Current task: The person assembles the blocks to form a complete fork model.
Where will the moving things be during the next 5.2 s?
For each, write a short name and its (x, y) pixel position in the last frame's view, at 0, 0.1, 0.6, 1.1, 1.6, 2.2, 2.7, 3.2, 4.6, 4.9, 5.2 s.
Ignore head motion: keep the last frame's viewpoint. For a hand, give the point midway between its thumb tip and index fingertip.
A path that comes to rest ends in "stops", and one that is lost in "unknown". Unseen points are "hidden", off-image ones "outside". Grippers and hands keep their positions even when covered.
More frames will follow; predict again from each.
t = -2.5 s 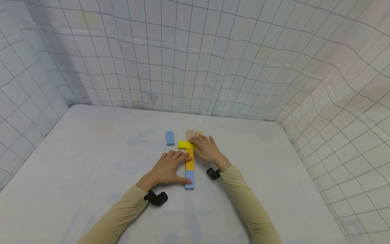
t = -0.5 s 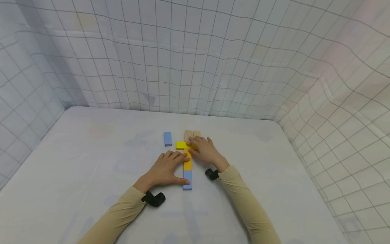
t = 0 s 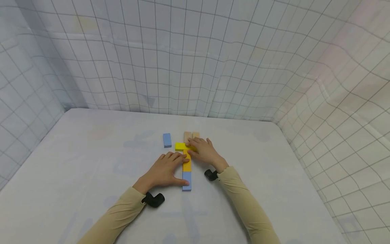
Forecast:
light blue block: (167, 140) (167, 140) (167, 140) (167, 140) (167, 140) (167, 140) (167, 140) (168, 139) (175, 135) stops
left hand: (183, 171) (183, 171) (183, 172) (183, 172) (183, 168) (180, 164) (165, 150) (164, 150) (172, 145) stops

